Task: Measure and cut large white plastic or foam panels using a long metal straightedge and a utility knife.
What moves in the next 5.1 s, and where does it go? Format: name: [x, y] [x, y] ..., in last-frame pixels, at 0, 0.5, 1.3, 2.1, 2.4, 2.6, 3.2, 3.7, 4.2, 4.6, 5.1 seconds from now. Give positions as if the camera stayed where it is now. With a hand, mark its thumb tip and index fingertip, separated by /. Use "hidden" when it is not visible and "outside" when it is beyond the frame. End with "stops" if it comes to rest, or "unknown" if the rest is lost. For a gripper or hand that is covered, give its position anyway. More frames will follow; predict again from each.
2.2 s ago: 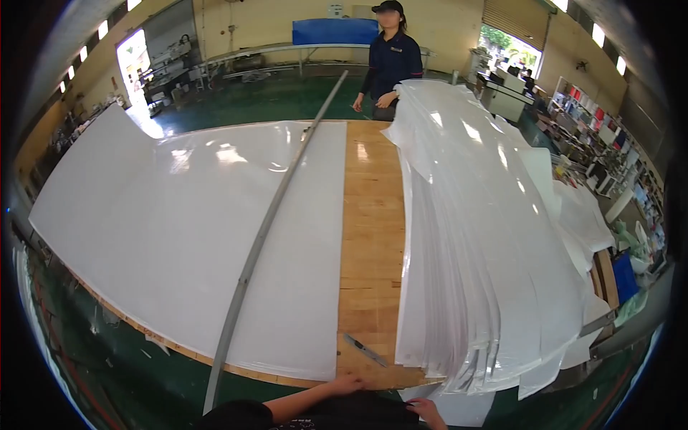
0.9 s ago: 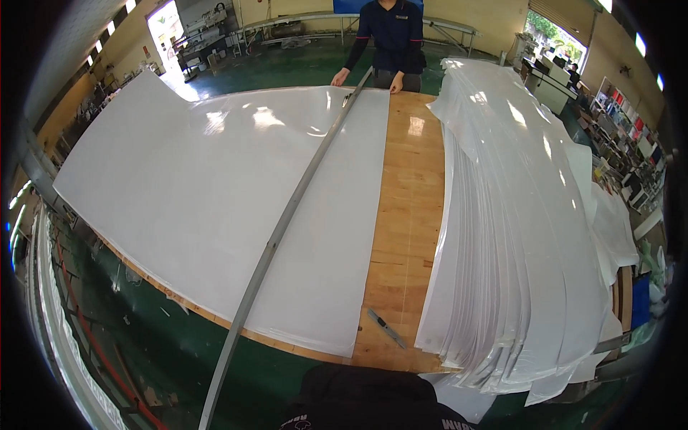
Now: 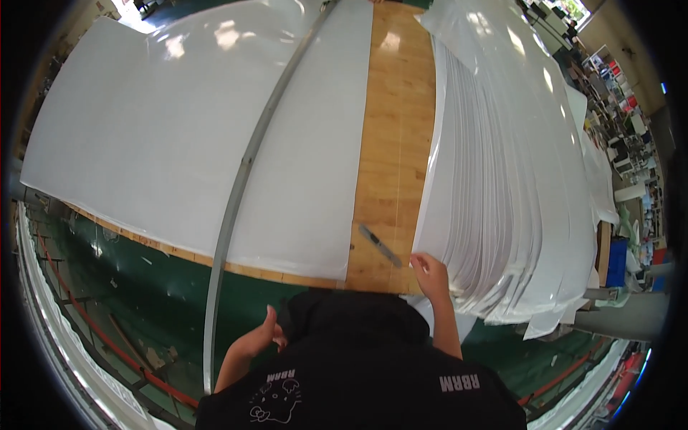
utility knife: [381, 246] [380, 247] [352, 246] [326, 256] [329, 254] [329, 251] [324, 253] [327, 255] [322, 251] [324, 247] [329, 247]
long metal straightedge: [258, 134] [258, 134] [267, 112] [267, 117] [265, 118] [264, 118] hidden hidden [269, 120] stops
large white plastic sheet: [188, 134] [188, 134] [182, 127] [182, 120] [178, 124] [181, 125] [178, 127] [179, 130] [184, 146] [183, 143] [180, 133]
left hand: [270, 308]/[288, 346] [266, 267]/[305, 314] [247, 253]/[222, 240] [239, 241]/[221, 230] unknown
right hand: [414, 260]/[415, 257] [385, 263]/[393, 250] [346, 257]/[355, 257] [332, 260]/[336, 248] [333, 261]/[336, 248] [332, 261]/[337, 250] [330, 261]/[336, 246] [331, 263]/[337, 249] [326, 259]/[336, 252] [328, 257]/[336, 246] [330, 256]/[335, 246]

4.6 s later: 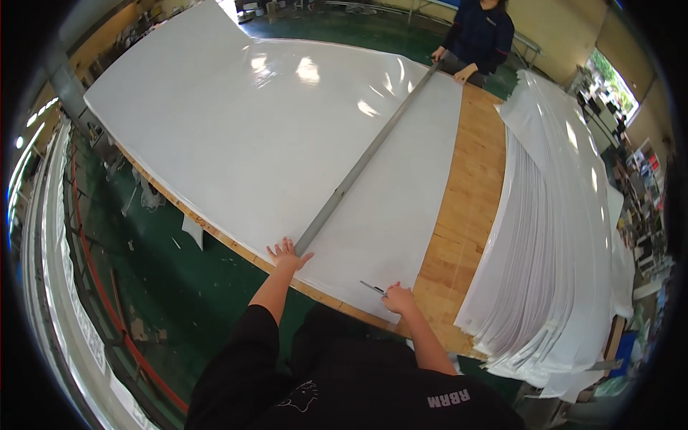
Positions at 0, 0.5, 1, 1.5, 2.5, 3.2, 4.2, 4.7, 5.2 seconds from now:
utility knife: [380, 290] [386, 291] [375, 289] [366, 292] [374, 283] [375, 285] stops
large white plastic sheet: [271, 154] [271, 142] [271, 141] [277, 136] [284, 133] [280, 138] stops
left hand: [314, 254]/[289, 239] [312, 265]/[288, 246] stops

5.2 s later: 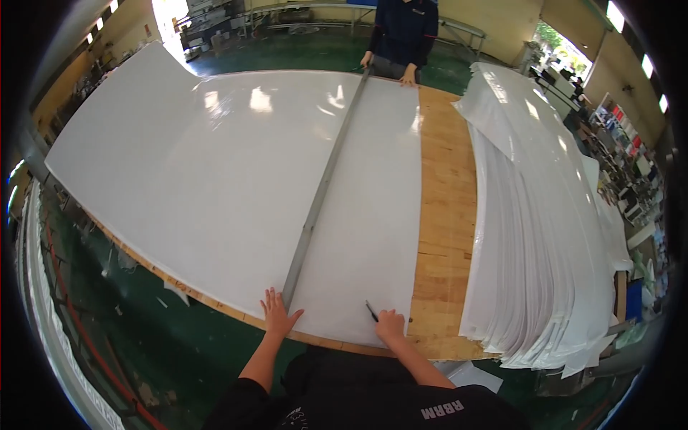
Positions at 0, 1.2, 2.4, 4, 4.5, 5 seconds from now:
long metal straightedge: [320, 193] [314, 222] [324, 191] [325, 188] [326, 192] [318, 203]
large white plastic sheet: [242, 186] [209, 199] stops
left hand: [302, 311]/[278, 292] [301, 339]/[283, 338] [270, 328]/[277, 340] stops

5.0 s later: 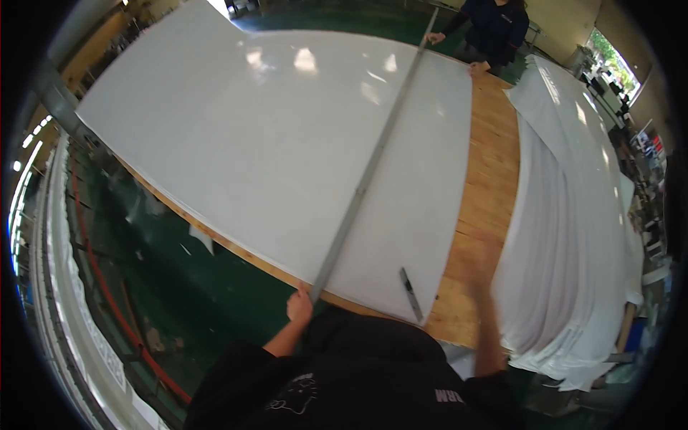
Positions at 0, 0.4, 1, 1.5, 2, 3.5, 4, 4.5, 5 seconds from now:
utility knife: [411, 293] [408, 289] [434, 243] [424, 264] stops
long metal straightedge: [373, 162] [382, 156] [383, 155] [384, 157] [380, 156] [395, 146] [384, 147] [384, 152] [382, 153]
right hand: [481, 270]/[492, 262] [403, 293]/[414, 286] [429, 249]/[431, 242] [409, 265]/[417, 253] [430, 263]/[433, 247] [661, 215]/[660, 212] [621, 264]/[625, 265] [624, 268]/[626, 270] [624, 269]/[625, 272]

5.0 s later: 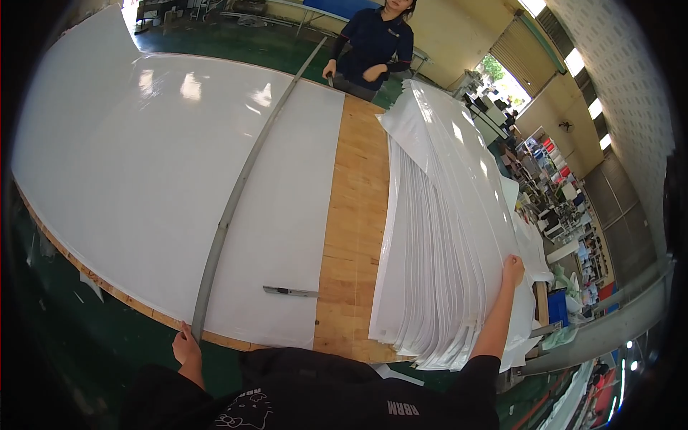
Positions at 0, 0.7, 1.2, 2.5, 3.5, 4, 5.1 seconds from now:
long metal straightedge: [238, 187] [236, 189] [238, 189] [243, 180] stops
right hand: [512, 254]/[513, 257] [495, 253]/[508, 246] [498, 250]/[505, 253] [501, 253]/[503, 256] stops

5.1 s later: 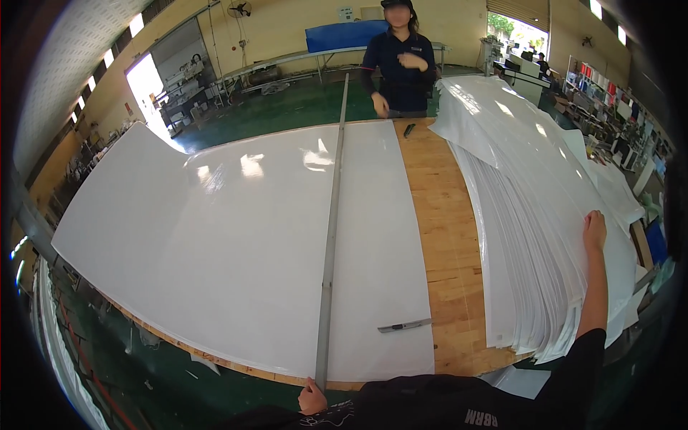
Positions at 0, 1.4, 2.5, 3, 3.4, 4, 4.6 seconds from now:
long metal straightedge: [331, 236] [330, 243] stops

